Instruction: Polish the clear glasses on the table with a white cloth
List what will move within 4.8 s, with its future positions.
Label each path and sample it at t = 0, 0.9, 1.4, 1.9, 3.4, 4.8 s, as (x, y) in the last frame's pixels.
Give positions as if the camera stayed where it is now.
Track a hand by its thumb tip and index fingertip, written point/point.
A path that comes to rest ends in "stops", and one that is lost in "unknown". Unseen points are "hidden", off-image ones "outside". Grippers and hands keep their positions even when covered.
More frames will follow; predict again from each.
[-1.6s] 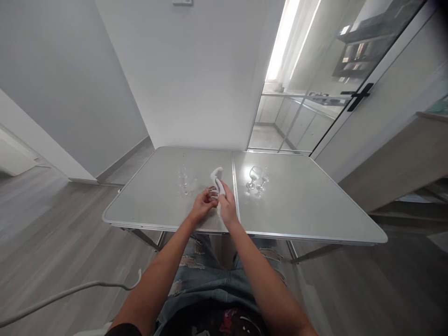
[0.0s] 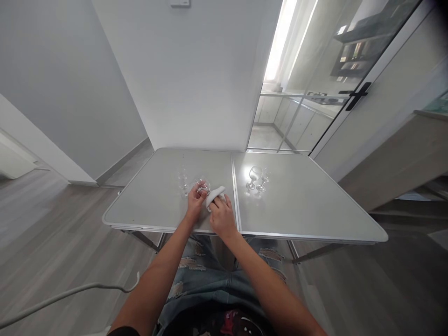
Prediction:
white cloth: (214, 196) (213, 195) (213, 204) (223, 208) (275, 199) (277, 209)
clear stemmed glass: (202, 189) (208, 194) (208, 192) (208, 194) (280, 184) (275, 183)
left hand: (207, 192)/(205, 183) (210, 197)/(210, 184) (207, 197)/(209, 185) (208, 195)/(207, 184) (222, 204)/(216, 213) (190, 189)/(178, 187)
right hand: (213, 211)/(206, 207) (214, 206)/(210, 209) (216, 205)/(215, 210) (224, 209)/(220, 215) (275, 187)/(275, 188) (282, 205)/(283, 206)

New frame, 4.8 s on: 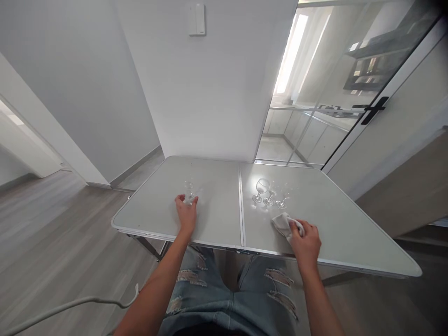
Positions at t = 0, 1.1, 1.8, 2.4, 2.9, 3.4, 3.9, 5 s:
white cloth: (286, 226) (239, 214) (238, 219) (239, 224) (239, 217) (238, 225) (240, 220) (239, 215)
clear stemmed glass: (189, 197) (229, 216) stops
left hand: (195, 197)/(184, 195) (232, 221)/(232, 208) (233, 224)/(233, 210) (228, 220)/(233, 209) (233, 225)/(234, 211) (228, 221)/(233, 210) (232, 224)/(233, 211) (232, 223)/(233, 214)
right hand: (291, 222)/(292, 223) (245, 224)/(245, 217) (248, 225)/(232, 212) (243, 210)/(241, 197) (250, 223)/(229, 220) (240, 214)/(237, 200) (249, 226)/(230, 215) (247, 223)/(228, 219)

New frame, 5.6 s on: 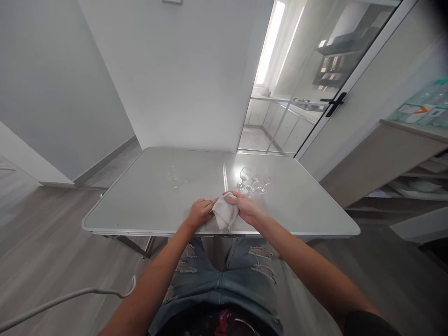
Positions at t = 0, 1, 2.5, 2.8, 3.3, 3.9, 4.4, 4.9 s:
white cloth: (225, 211) (222, 188) (211, 186) (211, 190) (221, 203) (213, 201) stops
clear stemmed glass: (215, 206) (210, 198) (207, 198) (211, 200) (210, 195) (206, 197) stops
left hand: (215, 209)/(221, 200) (210, 200)/(210, 201) (207, 200)/(208, 199) (215, 206)/(212, 204) (213, 200)/(211, 191) (212, 200)/(204, 187) (211, 201)/(202, 191) (208, 196)/(207, 198)
right hand: (225, 198)/(223, 196) (219, 205)/(216, 193) (212, 206)/(202, 196) (215, 190)/(207, 184) (226, 195)/(225, 192) (219, 206)/(212, 202) (216, 208)/(215, 200) (222, 204)/(216, 199)

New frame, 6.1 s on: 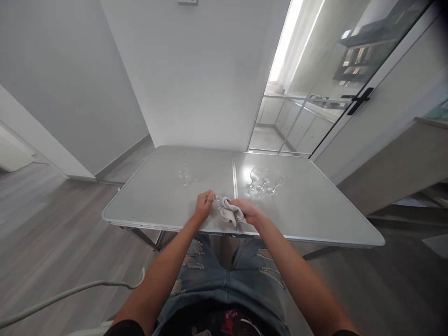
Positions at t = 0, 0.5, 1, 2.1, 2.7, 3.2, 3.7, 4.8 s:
white cloth: (231, 212) (225, 202) (232, 214) hidden (223, 203) (232, 197) (243, 191) (240, 197)
left hand: (213, 193)/(216, 201) (212, 191)/(215, 199) (214, 194)/(217, 202) (211, 195)/(214, 200) (212, 193)/(214, 199) (210, 194)/(215, 196) (214, 196)/(214, 189) (206, 192)/(210, 187)

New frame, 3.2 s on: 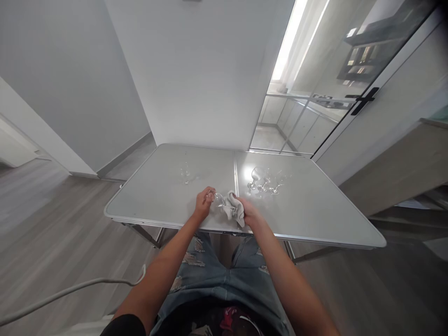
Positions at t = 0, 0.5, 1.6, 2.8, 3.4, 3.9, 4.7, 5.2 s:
white cloth: (233, 196) (243, 190) (241, 196) (237, 192) (237, 190) (239, 196) (232, 204) (256, 211)
left hand: (211, 193)/(215, 195) (215, 194)/(214, 188) (207, 191)/(210, 185) (206, 190)/(211, 186) (206, 189)/(211, 186) (206, 189)/(211, 187) (214, 191)/(215, 189) (220, 198)/(220, 186)

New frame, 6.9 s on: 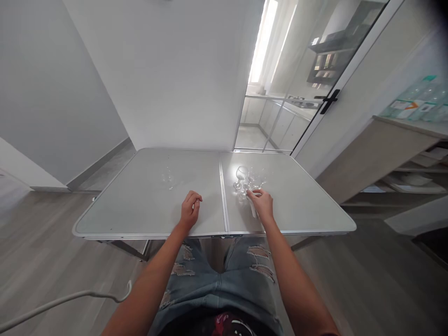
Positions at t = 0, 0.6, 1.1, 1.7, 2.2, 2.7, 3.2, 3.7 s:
white cloth: (254, 205) (250, 234) (232, 213) (220, 203) (220, 204) stops
clear stemmed glass: (168, 179) (168, 184) (201, 191) (212, 203) stops
left hand: (198, 199)/(202, 202) (178, 181)/(161, 178) (206, 197)/(199, 185) (214, 212)/(214, 198) (214, 214)/(214, 199) (215, 214)/(215, 200) (215, 217)/(216, 200) (215, 214)/(214, 198)
right hand: (249, 191)/(251, 192) (252, 219)/(243, 212) (237, 212)/(237, 206) (222, 203)/(223, 185) (226, 217)/(211, 204) (221, 201)/(218, 194) (227, 217)/(213, 207) (220, 197)/(216, 188)

